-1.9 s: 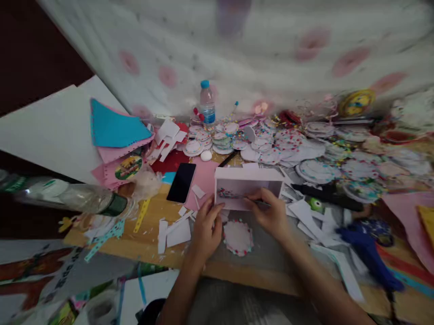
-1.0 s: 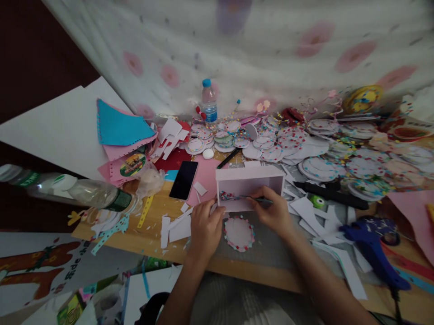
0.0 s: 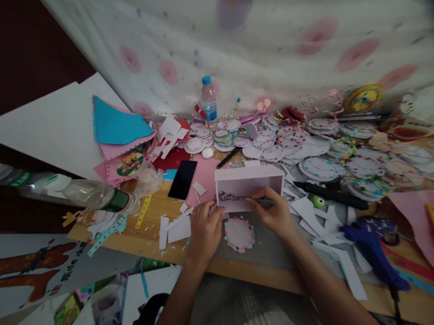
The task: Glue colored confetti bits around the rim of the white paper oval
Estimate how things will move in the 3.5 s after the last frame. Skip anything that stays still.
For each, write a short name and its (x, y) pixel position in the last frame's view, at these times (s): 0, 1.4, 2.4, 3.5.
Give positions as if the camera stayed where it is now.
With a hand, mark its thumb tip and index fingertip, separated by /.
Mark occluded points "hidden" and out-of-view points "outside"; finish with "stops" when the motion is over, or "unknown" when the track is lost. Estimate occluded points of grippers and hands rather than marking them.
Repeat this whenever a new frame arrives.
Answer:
white rectangular box: (249, 189) (249, 189) (249, 189) (244, 181)
teal tweezers: (251, 200) (250, 200) (250, 201) (296, 236)
left hand: (219, 213)/(224, 209) (220, 213)/(225, 209) (219, 213)/(224, 210) (232, 229)/(241, 229)
right hand: (250, 198)/(253, 201) (247, 201)/(251, 204) (247, 200)/(250, 203) (288, 232)/(300, 237)

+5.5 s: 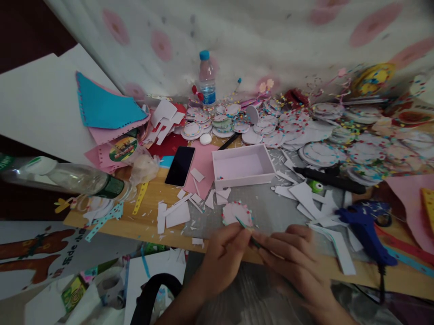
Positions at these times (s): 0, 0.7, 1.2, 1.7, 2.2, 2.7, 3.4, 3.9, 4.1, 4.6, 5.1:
teal tweezers: (248, 233) (212, 246) (213, 240) (223, 246) (238, 261) (243, 257) (244, 255) stops
blue hot glue gun: (366, 232) (366, 232) (353, 235) (339, 239) (323, 243) (323, 244) (322, 244) (324, 244) (323, 244) (322, 243) (319, 242)
left hand: (246, 229)/(255, 250) (214, 215)/(216, 241) (217, 217)/(218, 245) (228, 223)/(227, 255) (244, 245)/(240, 281) (248, 252)/(240, 288) (247, 253)/(239, 288) (249, 254)/(241, 288) (249, 252)/(241, 288) stops

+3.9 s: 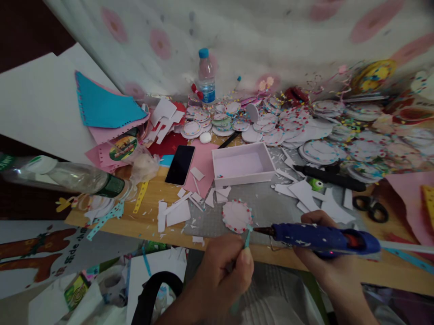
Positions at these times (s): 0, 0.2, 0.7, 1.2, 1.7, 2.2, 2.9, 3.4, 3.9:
teal tweezers: (245, 251) (246, 251) (245, 251) (244, 250) (240, 250) (230, 261) (260, 248) (278, 197) (262, 202)
blue hot glue gun: (323, 240) (322, 240) (321, 240) (318, 239) (328, 221) (338, 223) stops
left hand: (249, 250)/(241, 284) (249, 249)/(241, 284) (249, 249)/(241, 284) (247, 247)/(240, 281) (243, 245)/(236, 281) (230, 228)/(236, 262) (239, 216)/(236, 243) (233, 206)/(233, 215) (235, 208)/(236, 217)
right hand: (289, 235)/(303, 230) (289, 234)/(304, 230) (288, 236)/(302, 230) (287, 234)/(300, 231) (303, 219)/(323, 216) (334, 225)/(348, 217) (247, 234)/(256, 247) (270, 191)/(280, 196) (256, 198)/(264, 202)

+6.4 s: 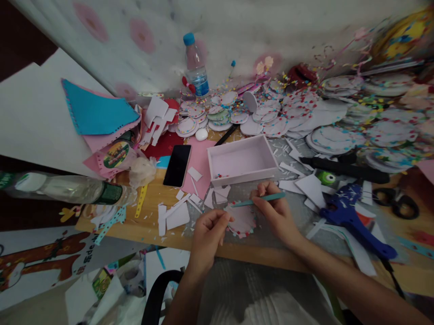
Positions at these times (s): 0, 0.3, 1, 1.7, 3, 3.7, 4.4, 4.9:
white rectangular box: (242, 161) (242, 161) (242, 161) (242, 161) (246, 169) (242, 163) (236, 167) (236, 167)
teal tweezers: (259, 200) (260, 201) (294, 204) (257, 163) (251, 173) (279, 171) (279, 239) (303, 238)
left hand: (229, 212)/(232, 222) (229, 212)/(232, 222) (231, 215)/(233, 224) (215, 203)/(214, 181) (215, 204)/(220, 192) (215, 196)/(220, 182) (231, 245)/(239, 247) (225, 237)/(230, 245)
right hand: (254, 196)/(262, 198) (253, 196)/(263, 198) (286, 202)/(285, 197) (243, 164)/(247, 162) (245, 173)/(243, 174) (268, 171)/(268, 170) (267, 237)/(271, 237) (304, 233)/(299, 237)

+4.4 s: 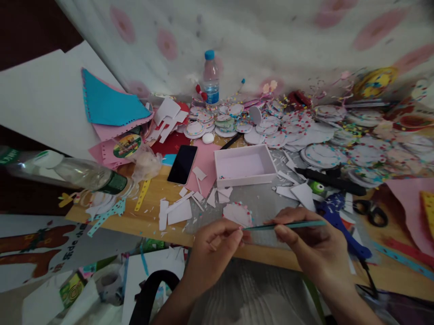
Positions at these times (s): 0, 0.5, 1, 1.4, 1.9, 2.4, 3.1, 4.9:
teal tweezers: (285, 226) (303, 228) (294, 245) (292, 247) (292, 249) (252, 243) (237, 240) (224, 246)
left hand: (241, 232)/(246, 235) (234, 226)/(238, 234) (240, 227)/(247, 237) (242, 232)/(249, 239) (242, 233)/(249, 241) (252, 227)/(260, 248) (235, 221)/(249, 238) (235, 225)/(236, 245)
right hand: (274, 224)/(277, 225) (304, 223)/(299, 228) (283, 236)/(293, 237) (279, 237)/(288, 239) (278, 239)/(290, 245) (264, 267)/(251, 270) (240, 255)/(250, 288) unknown

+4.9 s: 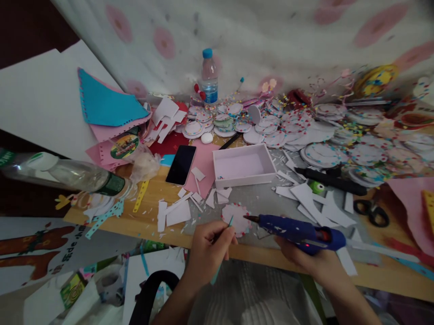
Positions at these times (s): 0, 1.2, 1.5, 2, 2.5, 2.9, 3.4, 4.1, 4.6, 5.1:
teal tweezers: (222, 249) (226, 252) (223, 255) (228, 248) (252, 237) (270, 209) (263, 211) stops
blue hot glue gun: hidden (297, 236) (341, 219) (337, 222) stops
left hand: (234, 227)/(235, 248) (237, 231)/(238, 252) (231, 227)/(237, 246) (230, 220)/(236, 238) (233, 218)/(236, 241) (234, 216)/(238, 224) (239, 217)/(244, 228) stops

